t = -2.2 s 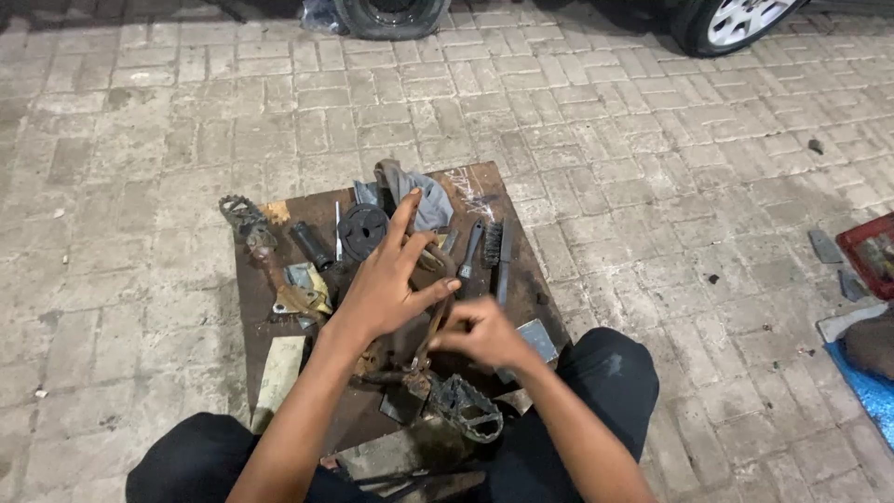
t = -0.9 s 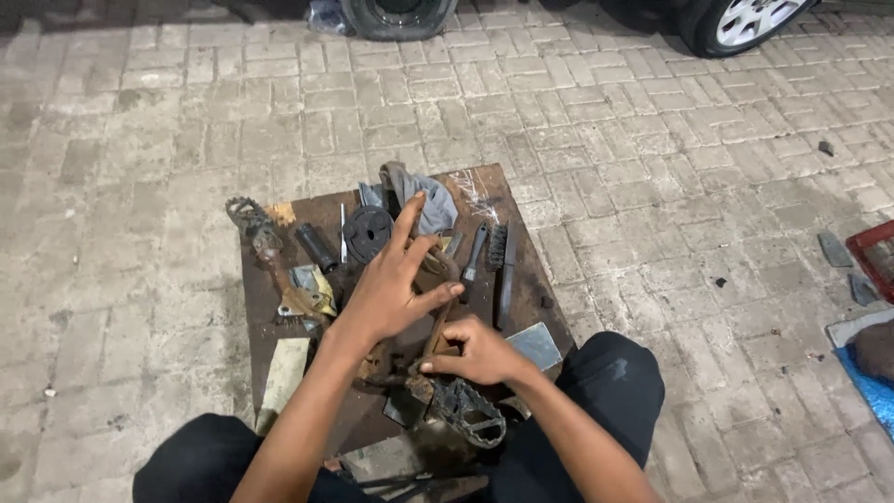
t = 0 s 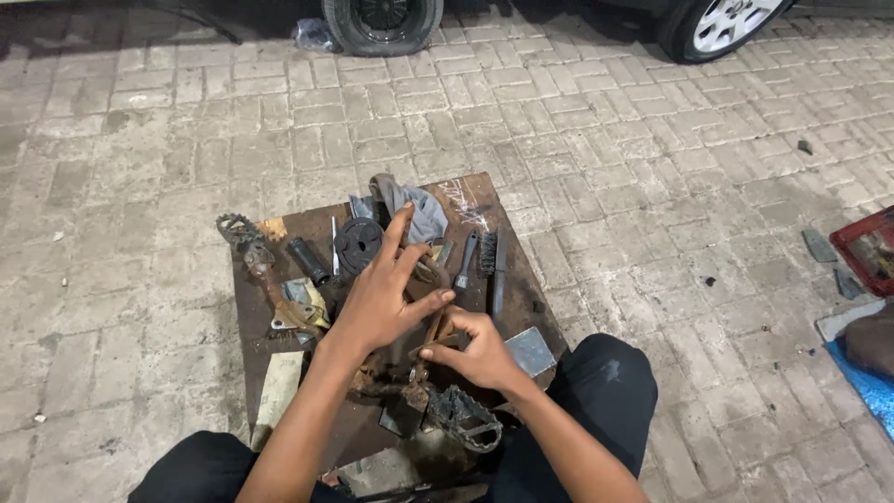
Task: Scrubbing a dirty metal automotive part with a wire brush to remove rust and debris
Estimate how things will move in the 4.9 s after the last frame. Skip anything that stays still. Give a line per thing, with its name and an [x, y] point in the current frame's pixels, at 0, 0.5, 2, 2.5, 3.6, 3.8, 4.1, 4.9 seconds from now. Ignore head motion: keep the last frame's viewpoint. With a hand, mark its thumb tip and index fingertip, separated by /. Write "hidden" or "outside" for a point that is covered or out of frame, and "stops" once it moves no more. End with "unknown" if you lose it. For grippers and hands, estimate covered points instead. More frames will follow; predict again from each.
right hand: [423, 355]/[441, 355] [425, 340]/[452, 339] [430, 339]/[465, 342] [435, 341]/[472, 342] [422, 343]/[443, 347] stops

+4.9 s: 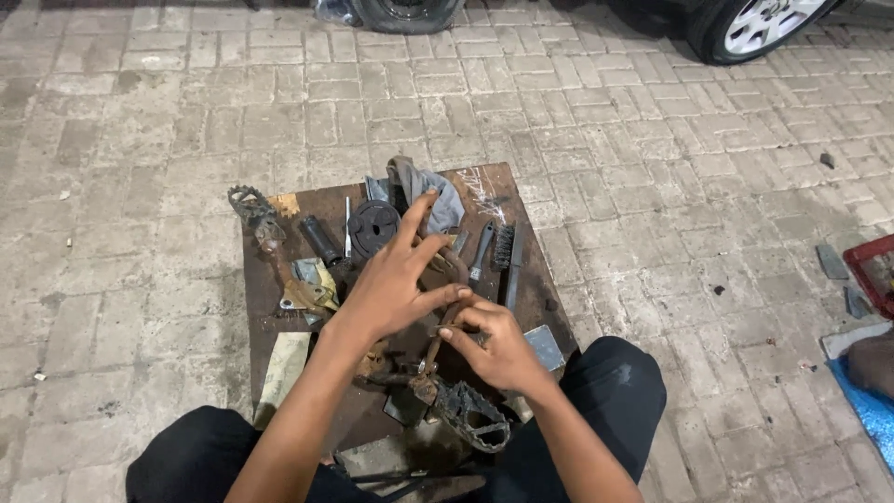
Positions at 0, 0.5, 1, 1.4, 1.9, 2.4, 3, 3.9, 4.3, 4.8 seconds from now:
small thin scrubbing tool: [462, 331] [458, 331] [470, 332] [469, 321] [470, 309] [479, 297] [476, 305] [469, 308] [465, 316] [461, 303]
dirty brown rag: hidden hidden hidden hidden hidden [418, 296] [408, 291] [433, 296] [442, 309] [433, 306]
left hand: [478, 290]/[450, 245] [474, 293]/[449, 244] [470, 295]/[447, 249] [469, 296]/[446, 248] [470, 290]/[446, 242] [424, 250]/[425, 226] [404, 279]/[410, 278] [451, 291]/[460, 284] [457, 297]/[463, 300] [435, 286]/[441, 281]
right hand: [439, 329]/[458, 341] [437, 325]/[456, 343] [445, 328]/[454, 342] [470, 323]/[459, 323] [470, 314]/[458, 296] [472, 304]/[468, 288] [469, 306]/[466, 295] [458, 313]/[480, 345] [461, 326]/[477, 356] [459, 313]/[468, 345]

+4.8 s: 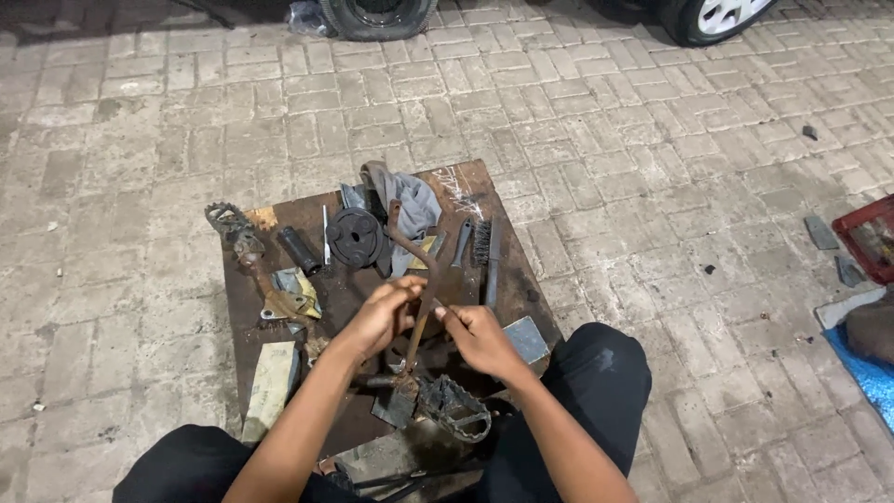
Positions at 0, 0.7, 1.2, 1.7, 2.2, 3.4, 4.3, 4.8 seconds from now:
small thin scrubbing tool: [443, 306] [444, 328] [449, 307] [450, 331] [459, 308] [446, 325] [462, 308] [452, 333]
dirty brown rag: [416, 310] [424, 313] [383, 276] [372, 284] [386, 286] [420, 325] [405, 318] [417, 319]
left hand: [417, 291]/[424, 285] [439, 323]/[435, 304] [394, 286]/[382, 268] [410, 328]/[408, 313] [389, 320]/[367, 308] [426, 334]/[434, 319] [404, 326]/[400, 302] [429, 360]/[427, 358]
right hand: [441, 316]/[452, 347] [445, 326]/[470, 359] [452, 311]/[445, 304] [450, 327]/[454, 333] [451, 312]/[458, 310] [437, 329]/[437, 318] [467, 301]/[461, 301] [438, 336]/[448, 346]

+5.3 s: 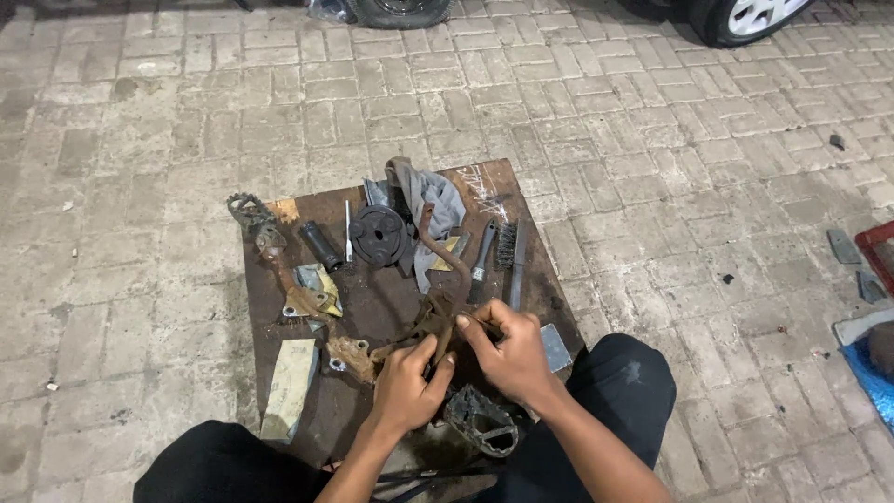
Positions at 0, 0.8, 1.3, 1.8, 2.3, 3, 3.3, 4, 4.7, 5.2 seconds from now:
small thin scrubbing tool: [481, 326] [480, 327] [473, 328] [467, 330] [461, 334] [459, 330] [453, 340] [454, 335] [462, 323] [459, 331]
left hand: [446, 360]/[442, 359] [448, 358]/[442, 363] [444, 363]/[442, 356] [440, 365]/[447, 359] [449, 363]/[447, 358] [461, 373]/[436, 302] [460, 371]/[433, 301] [465, 373]/[422, 295] [466, 371]/[422, 304] [466, 372]/[425, 306]
right hand: [463, 322]/[476, 333] [460, 325]/[480, 340] [453, 324]/[482, 345] [444, 329]/[464, 345] [442, 346]/[460, 347] [449, 341]/[453, 331] [443, 360]/[455, 352] [444, 353]/[447, 342] [450, 341]/[467, 338] [446, 351]/[461, 344]

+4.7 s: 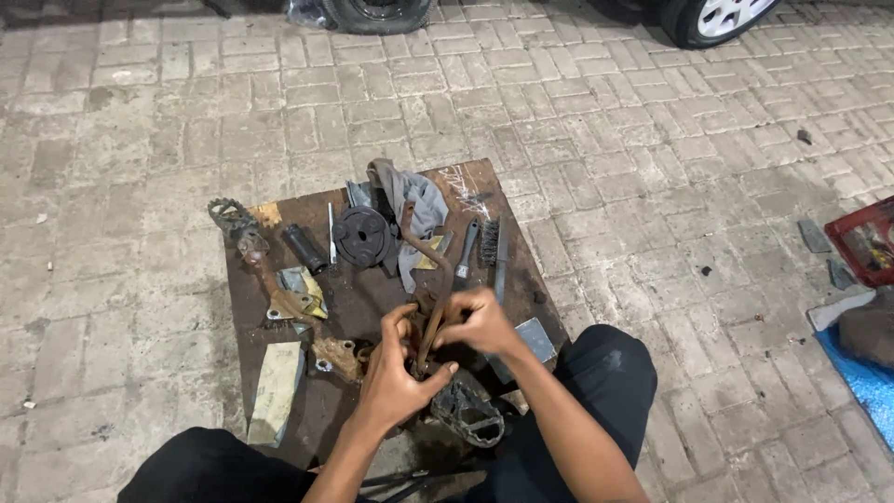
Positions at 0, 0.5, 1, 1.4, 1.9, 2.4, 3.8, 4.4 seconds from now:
small thin scrubbing tool: [448, 320] [445, 328] [442, 330] [443, 322] [437, 328] [437, 330] [441, 343] [438, 324]
right hand: [437, 338]/[453, 334] [432, 348]/[447, 341] [431, 351]/[436, 335] [435, 344]/[439, 329] [430, 346]/[444, 342] [427, 353]/[443, 352] [428, 362]/[428, 362] [433, 343]/[437, 349]

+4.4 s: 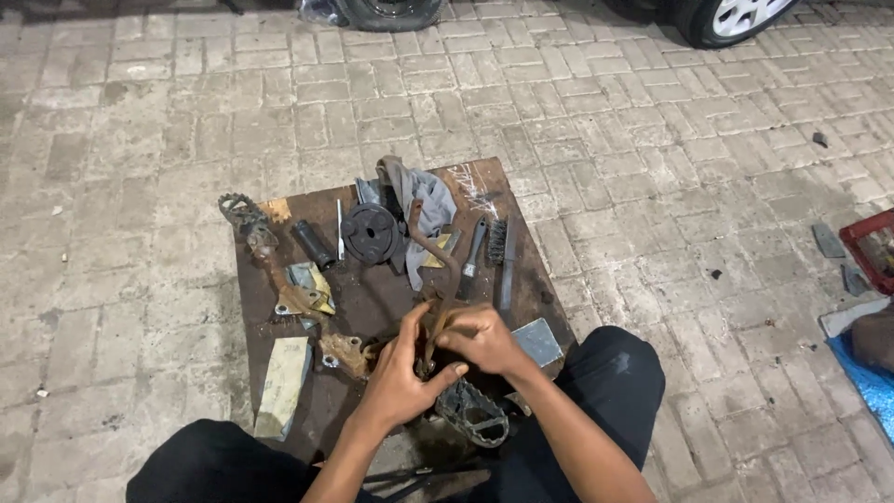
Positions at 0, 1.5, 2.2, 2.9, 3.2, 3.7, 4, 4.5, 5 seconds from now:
small thin scrubbing tool: [443, 326] [445, 346] [458, 328] [461, 328] [461, 332] [446, 343] [462, 304] [455, 311] [462, 322]
dirty brown rag: [429, 312] [428, 313] [430, 308] [429, 312] [430, 309] [426, 311] [422, 314] [423, 290] [447, 321]
left hand: [466, 368]/[426, 303] [467, 374]/[424, 303] [466, 372]/[422, 300] [468, 377]/[425, 301] [469, 378]/[426, 303] [465, 370]/[428, 306] [410, 324]/[421, 317] [417, 308]/[418, 289] [425, 328]/[435, 317]
right hand: [437, 344]/[441, 350] [432, 359]/[432, 363] [435, 336]/[441, 344] [438, 340]/[446, 349] [441, 346]/[446, 349] [437, 359]/[434, 363] [460, 301]/[466, 321] [464, 311]/[460, 313] [461, 331]/[488, 342]

